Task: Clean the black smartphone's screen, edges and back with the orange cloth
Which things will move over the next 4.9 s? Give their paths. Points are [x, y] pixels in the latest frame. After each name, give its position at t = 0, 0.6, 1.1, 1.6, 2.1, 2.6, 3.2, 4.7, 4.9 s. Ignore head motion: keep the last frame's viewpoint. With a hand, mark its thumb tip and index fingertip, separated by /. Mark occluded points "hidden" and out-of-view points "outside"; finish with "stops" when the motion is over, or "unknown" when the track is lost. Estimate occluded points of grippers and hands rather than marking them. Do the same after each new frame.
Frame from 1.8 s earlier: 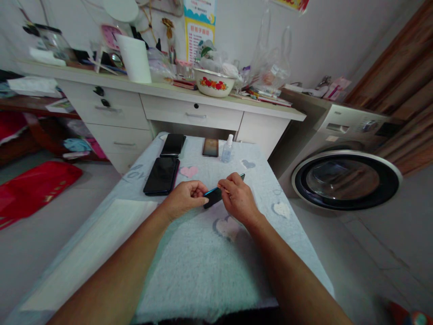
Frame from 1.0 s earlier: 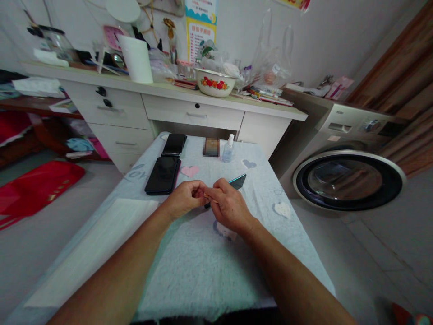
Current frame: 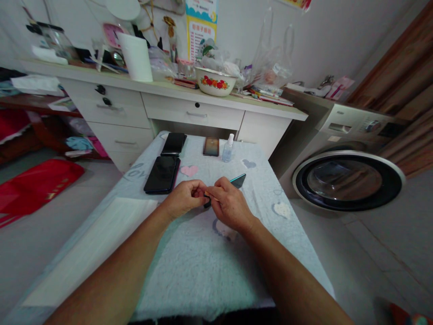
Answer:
small orange cloth: [212, 197] [221, 191] [217, 194] [231, 183] [240, 178] [245, 176] [248, 174] [245, 181] [245, 182]
right hand: [212, 197]/[204, 194] [221, 192]/[213, 189] [218, 194]/[210, 192] [231, 184]/[224, 182] [239, 178]/[234, 176] [244, 175]/[240, 173] [247, 173]/[243, 173] [246, 182]/[240, 183] [246, 184]/[240, 184]

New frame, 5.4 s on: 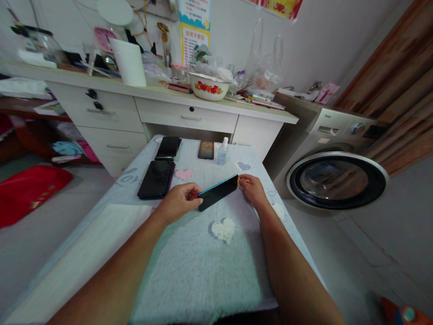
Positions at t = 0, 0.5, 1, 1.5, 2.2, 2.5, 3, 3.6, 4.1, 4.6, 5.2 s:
small orange cloth: [239, 181] [240, 183] [239, 183] [239, 186] [242, 177] [241, 178] [226, 185] [213, 193] [217, 190] [234, 179] [240, 178]
left hand: [202, 201]/[202, 199] [202, 198]/[206, 195] [199, 194]/[203, 194] [198, 191]/[201, 188] [200, 194]/[203, 192] [201, 196]/[204, 192] [200, 197]/[205, 193] [202, 199]/[205, 197] [202, 200]/[205, 196] [202, 200]/[207, 194] [202, 197]/[204, 197]
right hand: [240, 181]/[235, 180] [240, 184]/[235, 184] [240, 184]/[235, 184] [240, 186]/[235, 187] [241, 177]/[237, 176] [239, 176]/[236, 174] [226, 185]/[219, 182] [213, 194]/[205, 192] [217, 191]/[210, 188] [233, 179]/[229, 178] [238, 178]/[235, 177]

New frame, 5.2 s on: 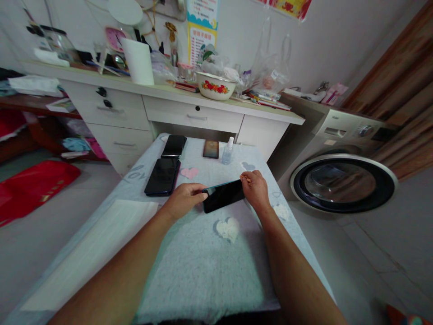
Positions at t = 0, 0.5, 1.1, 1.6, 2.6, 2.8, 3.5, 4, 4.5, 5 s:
small orange cloth: [246, 178] [237, 184] [224, 190] [234, 186] [221, 191] [216, 194] [205, 197] [205, 207] [202, 196] [202, 202]
left hand: [207, 196]/[210, 196] [205, 196]/[206, 190] [203, 200]/[204, 195] [210, 212]/[208, 189] [203, 216]/[208, 185] [203, 217]/[206, 183] [190, 190]/[193, 175] stops
right hand: [244, 177]/[240, 177] [237, 183]/[234, 182] [226, 190]/[221, 190] [234, 185]/[231, 185] [222, 191]/[219, 190] [216, 193]/[213, 192] [205, 195]/[202, 197] [207, 208]/[201, 209] [201, 194]/[199, 196] [204, 202]/[198, 203]

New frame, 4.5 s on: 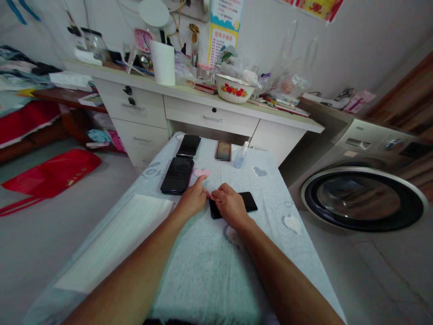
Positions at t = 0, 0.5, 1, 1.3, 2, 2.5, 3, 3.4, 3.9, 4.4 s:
small orange cloth: [214, 199] [215, 206] [212, 197] [213, 204] [222, 198] [222, 198] [239, 195] [250, 192] [249, 193] [233, 196]
left hand: [203, 194]/[208, 177] [203, 193]/[208, 178] [203, 194]/[208, 178] [203, 194]/[208, 178] [205, 194]/[209, 179] [205, 195]/[210, 179] [206, 196]/[213, 183] [206, 197]/[214, 187] stops
right hand: [214, 197]/[211, 198] [217, 205]/[210, 205] [214, 197]/[209, 198] [213, 201]/[209, 204] [224, 196]/[218, 198] [223, 197]/[219, 198] [239, 193]/[235, 194] [249, 191]/[246, 192] [249, 191]/[245, 193] [234, 195]/[230, 196]

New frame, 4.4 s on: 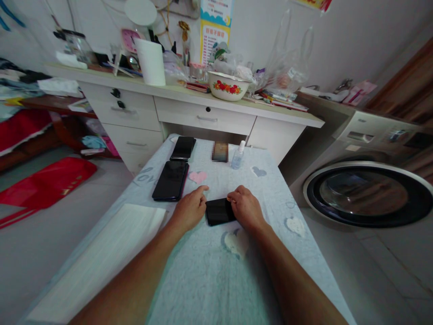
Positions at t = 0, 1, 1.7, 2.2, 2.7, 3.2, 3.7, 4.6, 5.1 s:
small orange cloth: [231, 200] [241, 197] [249, 195] [241, 197] [248, 194] [240, 197] [236, 198] [253, 200] [254, 199]
left hand: [201, 202]/[210, 190] [202, 203]/[210, 191] [204, 206]/[211, 191] [213, 230]/[212, 189] [213, 228]/[212, 187] stops
right hand: [231, 199]/[227, 200] [241, 196]/[237, 197] [249, 193]/[246, 195] [241, 196]/[238, 197] [248, 194]/[245, 195] [241, 196]/[237, 197] [236, 197]/[233, 199] [252, 201]/[248, 201] [252, 202]/[248, 203]

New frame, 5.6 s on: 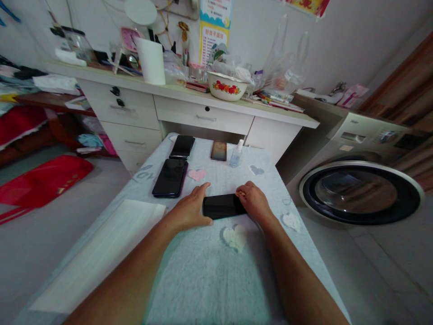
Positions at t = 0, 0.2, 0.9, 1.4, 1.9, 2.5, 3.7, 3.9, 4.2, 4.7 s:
small orange cloth: [240, 193] [233, 194] [235, 193] [216, 197] [207, 197] [207, 204] [208, 204] [206, 199] [207, 201] [209, 216]
left hand: [210, 222]/[211, 184] [210, 222]/[211, 184] [208, 223]/[207, 183] [209, 223]/[207, 181] [205, 222]/[202, 184] [205, 222]/[203, 184] [205, 222]/[204, 184] [205, 222]/[203, 184] [204, 222]/[204, 185] [203, 221]/[206, 194]
right hand: [239, 194]/[236, 194] [234, 195]/[230, 195] [234, 193]/[232, 195] [218, 197]/[215, 199] [208, 196]/[204, 198] [207, 202]/[201, 205] [206, 205]/[201, 207] [206, 198]/[202, 199] [208, 201]/[202, 202] [210, 214]/[203, 219]

